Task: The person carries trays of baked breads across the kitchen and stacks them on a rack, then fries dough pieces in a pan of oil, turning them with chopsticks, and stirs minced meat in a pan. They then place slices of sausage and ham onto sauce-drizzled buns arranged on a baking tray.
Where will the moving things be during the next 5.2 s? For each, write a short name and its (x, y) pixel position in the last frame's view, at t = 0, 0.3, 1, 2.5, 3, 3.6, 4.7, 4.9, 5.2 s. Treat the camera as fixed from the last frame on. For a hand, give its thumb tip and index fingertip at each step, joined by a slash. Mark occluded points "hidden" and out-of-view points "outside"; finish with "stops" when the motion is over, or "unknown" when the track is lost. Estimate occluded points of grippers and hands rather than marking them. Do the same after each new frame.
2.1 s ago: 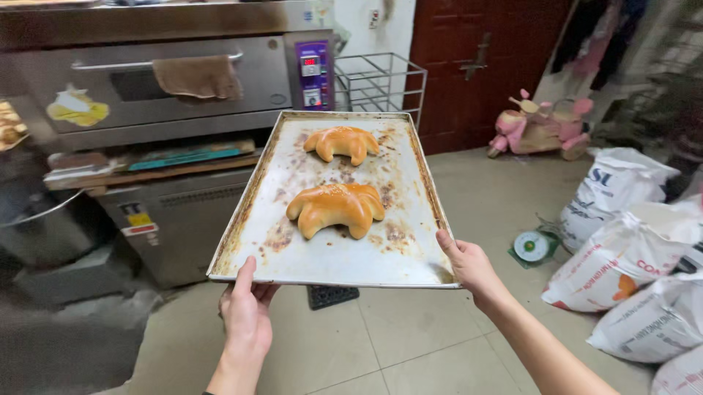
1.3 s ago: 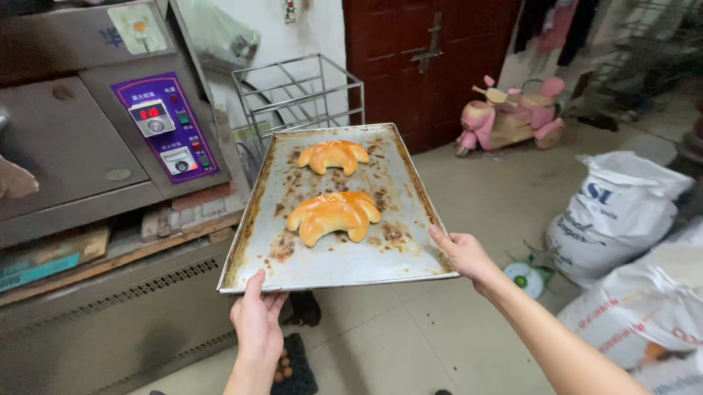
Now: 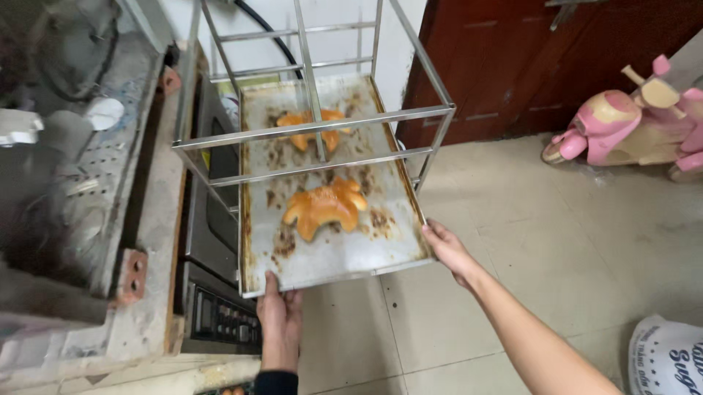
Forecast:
baking tray with two crab-shaped breads: (324, 181) (319, 141) (307, 112) stops
left hand: (269, 275)/(271, 267) (264, 223)/(270, 225) (235, 270)/(246, 262) unknown
right hand: (423, 225)/(424, 219) (414, 212)/(426, 210) (394, 199)/(392, 209) unknown

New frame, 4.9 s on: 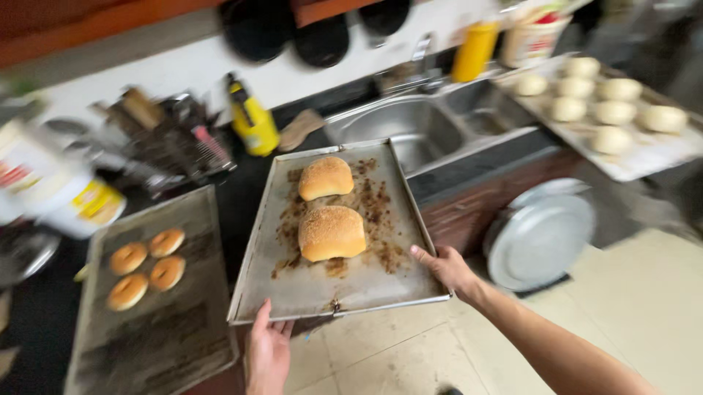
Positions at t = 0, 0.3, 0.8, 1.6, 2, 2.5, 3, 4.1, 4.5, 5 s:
baking tray with two sesame loaves: (333, 228) (491, 201) outside hidden hidden hidden hidden hidden hidden hidden
left hand: (266, 301)/(269, 291) (389, 257)/(390, 242) outside unknown
right hand: (414, 250)/(417, 260) (594, 274)/(584, 284) unknown

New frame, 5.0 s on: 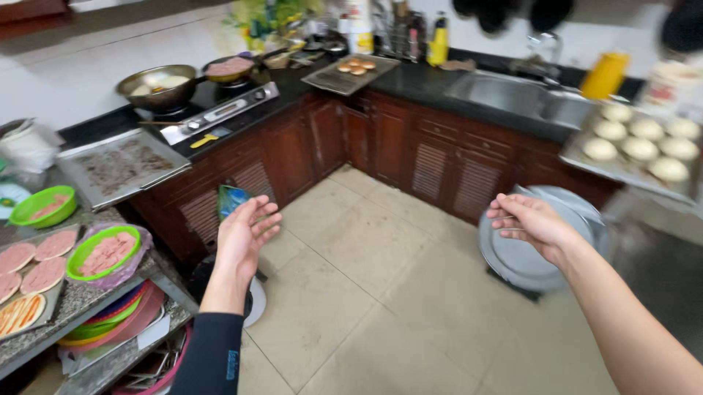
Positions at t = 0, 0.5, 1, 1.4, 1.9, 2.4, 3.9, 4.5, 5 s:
newspaper-lined tray with four ring buns: (350, 74) (350, 74) (350, 74) (350, 74) (350, 74) (354, 76) (488, 104) outside hidden
left hand: (251, 200)/(265, 199) (209, 148)/(220, 149) (270, 81)/(275, 82) (288, 67)/(292, 70) (316, 86)/(317, 92) (319, 92)/(319, 98) (467, 114)/(480, 115) outside outside
right hand: (502, 197)/(494, 208) (381, 106)/(383, 108) (389, 79)/(390, 85) (376, 65)/(378, 71) (372, 89)/(376, 96) (371, 98)/(370, 113) (477, 201)/(477, 222) outside unknown

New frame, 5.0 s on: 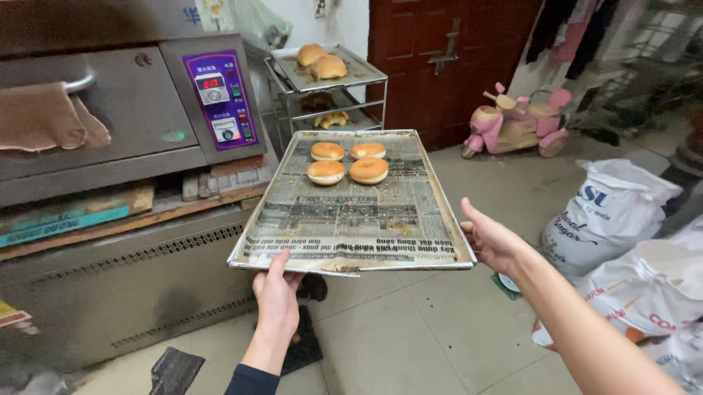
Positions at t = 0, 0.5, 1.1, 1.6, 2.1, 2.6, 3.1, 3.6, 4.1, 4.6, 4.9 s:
newspaper-lined tray with four ring buns: (351, 197) (360, 131) (354, 112) (347, 111) (348, 98) hidden hidden hidden hidden hidden hidden
left hand: (283, 252)/(284, 247) (312, 177)/(313, 177) (330, 152)/(330, 159) (317, 139)/(312, 146) (305, 136)/(299, 145) (223, 335)/(168, 350) unknown
right hand: (465, 200)/(441, 236) (428, 149)/(420, 160) (402, 128)/(397, 137) (398, 107)/(398, 115) (332, 125)/(332, 131) (135, 257)/(134, 315) outside unknown

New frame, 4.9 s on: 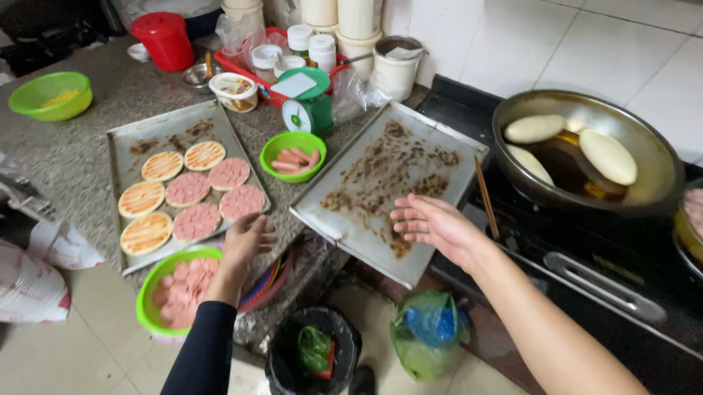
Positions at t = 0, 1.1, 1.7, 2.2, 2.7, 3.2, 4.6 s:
left hand: (263, 215)/(262, 211) (273, 175)/(274, 176) (277, 174)/(277, 170) (312, 175)/(308, 168) (541, 278)/(559, 237) outside outside
right hand: (412, 198)/(398, 205) (400, 176)/(387, 185) (415, 187)/(402, 196) (391, 195)/(377, 207) (620, 229)/(552, 228) outside outside

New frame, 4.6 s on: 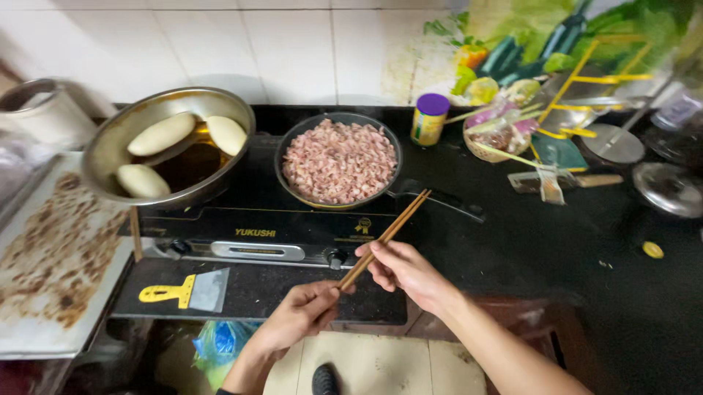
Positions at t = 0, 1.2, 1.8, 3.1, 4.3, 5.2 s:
pair of wooden chopsticks: (384, 239) (329, 162) (312, 129) (312, 142) (335, 195) (302, 157)
left hand: (336, 292)/(354, 294) (340, 162)/(342, 162) (323, 124)/(327, 126) (327, 131)/(320, 140) (342, 196)/(340, 200) (312, 147)/(307, 155)
right hand: (374, 244)/(357, 257) (412, 207)/(424, 197) (405, 208)/(421, 202) (404, 206)/(423, 201) (404, 206)/(417, 193) (400, 208)/(419, 201)

